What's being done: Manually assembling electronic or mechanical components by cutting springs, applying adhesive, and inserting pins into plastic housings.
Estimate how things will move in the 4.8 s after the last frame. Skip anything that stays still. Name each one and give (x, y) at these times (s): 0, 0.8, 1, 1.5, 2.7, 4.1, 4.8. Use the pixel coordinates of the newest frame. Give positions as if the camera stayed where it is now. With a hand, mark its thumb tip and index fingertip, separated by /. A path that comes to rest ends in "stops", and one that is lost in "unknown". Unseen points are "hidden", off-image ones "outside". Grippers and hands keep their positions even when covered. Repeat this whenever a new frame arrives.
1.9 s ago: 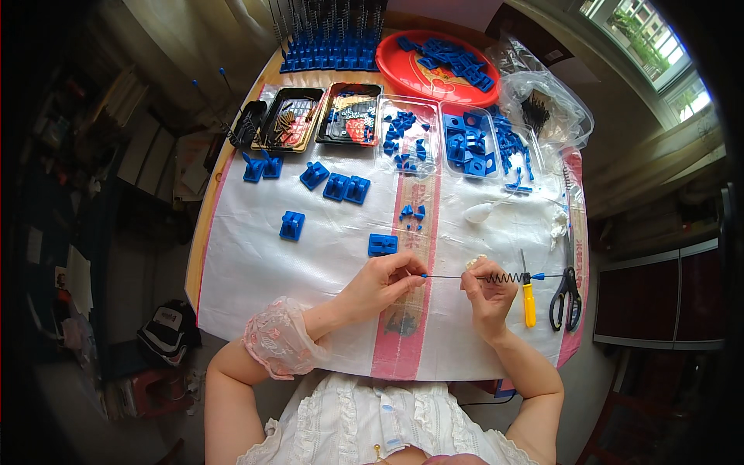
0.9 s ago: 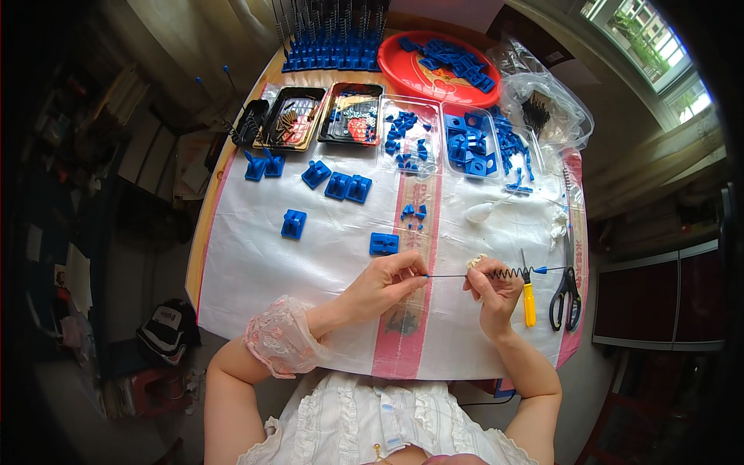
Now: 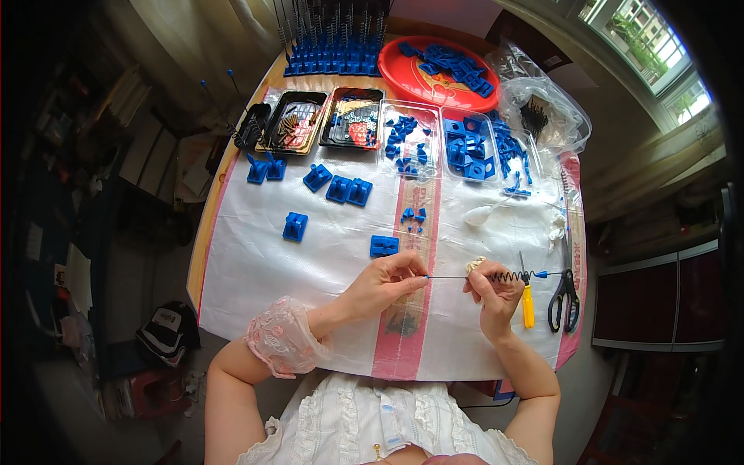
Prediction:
thin metal rod with coil spring and blue tips: (494, 277) (464, 276) (449, 292) stops
small white glue bottle: (478, 215) (478, 215) (478, 215) (478, 215) (505, 240) (488, 255) (488, 257)
left hand: (427, 282)/(424, 281) (399, 236)/(402, 236) (379, 213)/(385, 216) (378, 216)/(379, 216) (376, 261)/(377, 237) stops
right hand: (472, 274)/(472, 280) (462, 302)/(473, 303) (461, 311)/(467, 311) (468, 294)/(479, 290) (502, 245)/(507, 233) (480, 248)/(484, 251) (479, 251)/(485, 253)

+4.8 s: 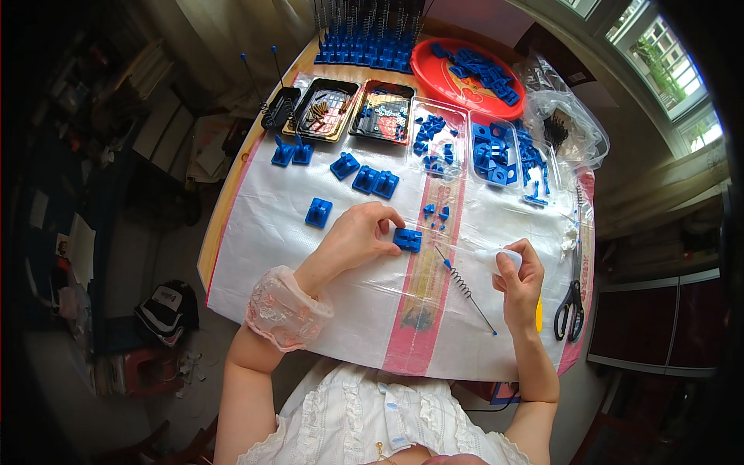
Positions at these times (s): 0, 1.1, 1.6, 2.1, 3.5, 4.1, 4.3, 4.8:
small white glue bottle: (508, 259) (507, 258) (507, 258) (508, 258) (544, 240) (553, 227) (527, 225) (504, 234)
right hand: (499, 253)/(504, 256) (497, 254)/(503, 257) (496, 254)/(502, 257) (496, 254)/(501, 256) (551, 241)/(544, 232) (541, 225)/(546, 213) (510, 230)/(519, 222) (491, 241)/(501, 227)

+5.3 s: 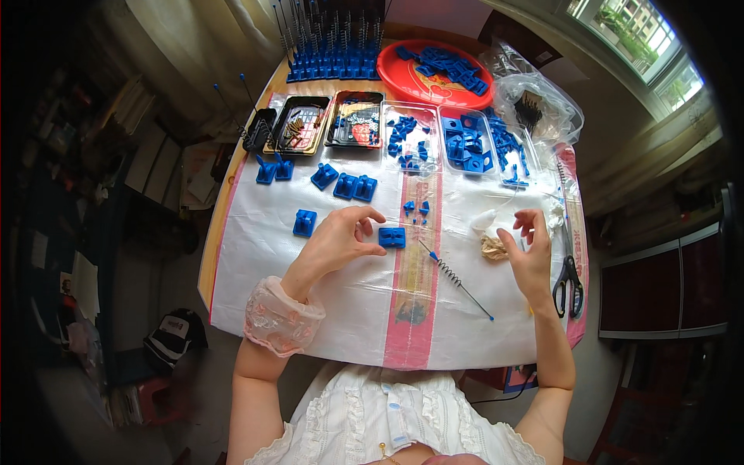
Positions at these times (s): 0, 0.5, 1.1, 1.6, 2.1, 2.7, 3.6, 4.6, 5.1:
thin metal rod with coil spring and blue tips: (455, 279) (458, 275) (473, 293) (476, 295) (475, 292) (489, 278) (486, 240) (483, 230) (497, 209)
left hand: (381, 254)/(381, 225) (397, 234)/(394, 221) (438, 295)/(446, 279) (438, 288)/(445, 281) (437, 290)/(445, 272) (435, 277)/(444, 271) (428, 262)/(436, 253) (425, 253)/(432, 250) (415, 244)/(421, 250)
right hand: (496, 237)/(511, 224) (445, 274)/(446, 256) (457, 299)/(452, 283) (461, 296)/(462, 286) (461, 293)/(462, 284) (466, 293)/(462, 284) (443, 257)/(444, 243) (440, 249)/(439, 238) (451, 226)/(450, 215)

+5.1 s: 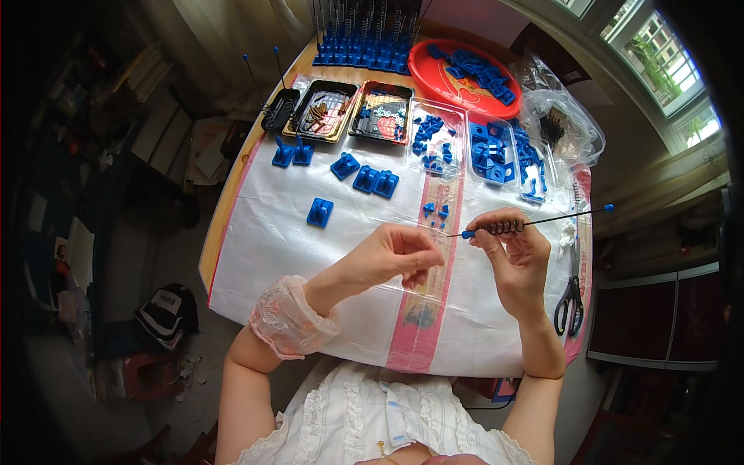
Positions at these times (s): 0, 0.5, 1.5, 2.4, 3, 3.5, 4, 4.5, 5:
thin metal rod with coil spring and blue tips: (523, 224) (476, 212) (458, 212) (452, 219) (444, 220) (444, 215) (445, 210) (442, 219) (441, 211)
left hand: (436, 249)/(440, 255) (411, 238)/(409, 216) (410, 250)/(415, 229) stops
right hand: (475, 235)/(476, 224) (439, 229)/(440, 219) (431, 225)/(433, 219) (428, 230)/(430, 221) (426, 233)/(425, 223) (425, 229)/(427, 221) stops

